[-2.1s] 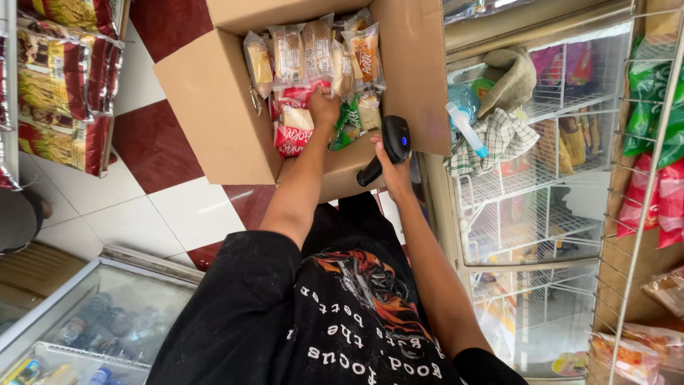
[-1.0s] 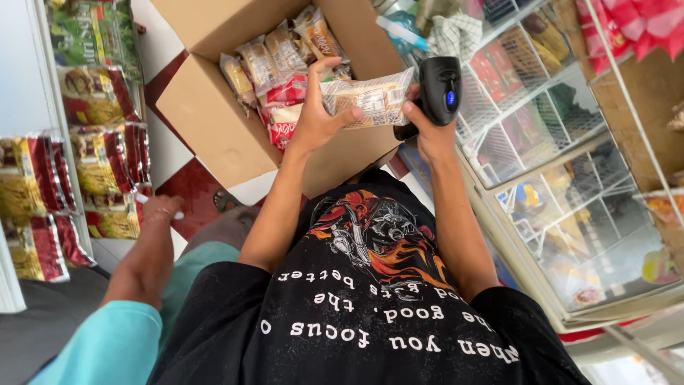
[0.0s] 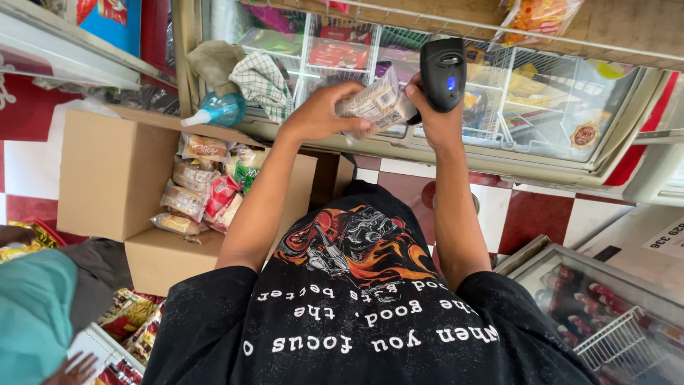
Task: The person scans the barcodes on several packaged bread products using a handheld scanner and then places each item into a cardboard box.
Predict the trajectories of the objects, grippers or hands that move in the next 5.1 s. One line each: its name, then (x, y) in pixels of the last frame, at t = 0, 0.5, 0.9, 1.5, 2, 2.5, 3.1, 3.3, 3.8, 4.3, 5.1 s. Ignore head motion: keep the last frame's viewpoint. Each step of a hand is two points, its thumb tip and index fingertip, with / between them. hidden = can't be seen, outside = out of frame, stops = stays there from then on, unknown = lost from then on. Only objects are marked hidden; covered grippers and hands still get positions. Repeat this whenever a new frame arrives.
black handheld barcode scanner: (441, 75) (402, 102) (400, 106) (413, 104) (417, 80) (496, 67) outside hidden hidden hidden hidden
wrapped bread with red label: (374, 105) (352, 67) (352, 79) (361, 96) (352, 59) outside hidden hidden hidden hidden hidden
left hand: (366, 128)/(369, 100) (349, 92)/(348, 57) (347, 101)/(348, 68) (357, 116)/(358, 87) (354, 84)/(341, 44) (394, 10)/outside unknown
right hand: (408, 91)/(417, 79) (386, 126)/(400, 116) (386, 134)/(400, 126) (397, 131)/(404, 117) (392, 91)/(398, 69) (421, 60)/(477, 2) unknown

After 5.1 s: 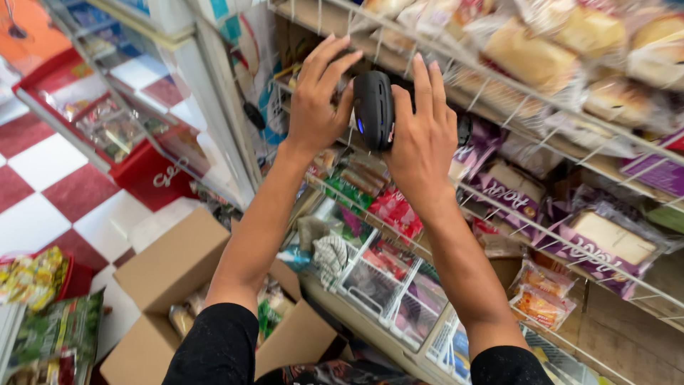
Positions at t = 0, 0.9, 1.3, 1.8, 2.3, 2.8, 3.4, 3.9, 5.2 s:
black handheld barcode scanner: (374, 110) (261, 347) (257, 344) (263, 328) (264, 329) (263, 320) (304, 308) (360, 313) (377, 333)
wrapped bread with orange label: (233, 299) (233, 299) (233, 299) (233, 299) (226, 303) (213, 310) (240, 308) (297, 314) (337, 326)
left hand: (354, 79)/(356, 54) (239, 365)/(228, 352) (243, 362)/(231, 349) (251, 316)/(229, 317) (247, 310)/(237, 324) (228, 340)/(214, 330) (240, 328)/(232, 313) (290, 331)/(284, 311) (343, 339)/(349, 306)
right hand: (394, 117)/(397, 82) (249, 358)/(261, 361) (248, 357)/(257, 355) (252, 334)/(255, 331) (252, 333)/(252, 333) (249, 330)/(251, 326) (281, 326)/(292, 305) (338, 330)/(346, 313) (376, 358)/(381, 343)

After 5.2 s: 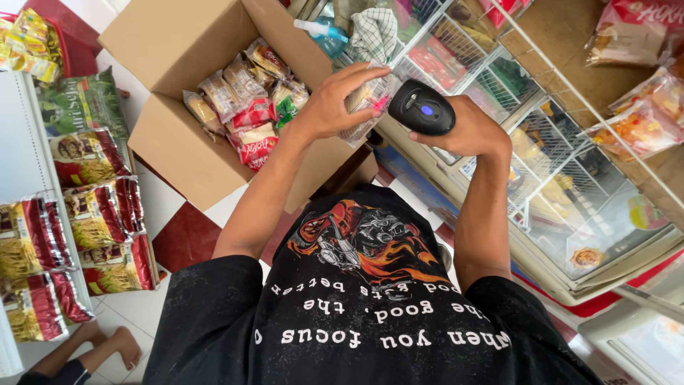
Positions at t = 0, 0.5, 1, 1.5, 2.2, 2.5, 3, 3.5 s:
black handheld barcode scanner: (421, 108) (425, 105) (454, 81) (567, 24) hidden hidden hidden hidden
wrapped bread with orange label: (369, 102) (371, 102) (411, 72) (495, 7) hidden hidden hidden hidden
left hand: (375, 115)/(386, 70) (383, 117)/(393, 71) (399, 76)/outside (440, 20)/outside unknown
right hand: (415, 138)/(423, 120) (415, 139)/(424, 123) (436, 94)/(426, 63) (501, 31)/outside unknown

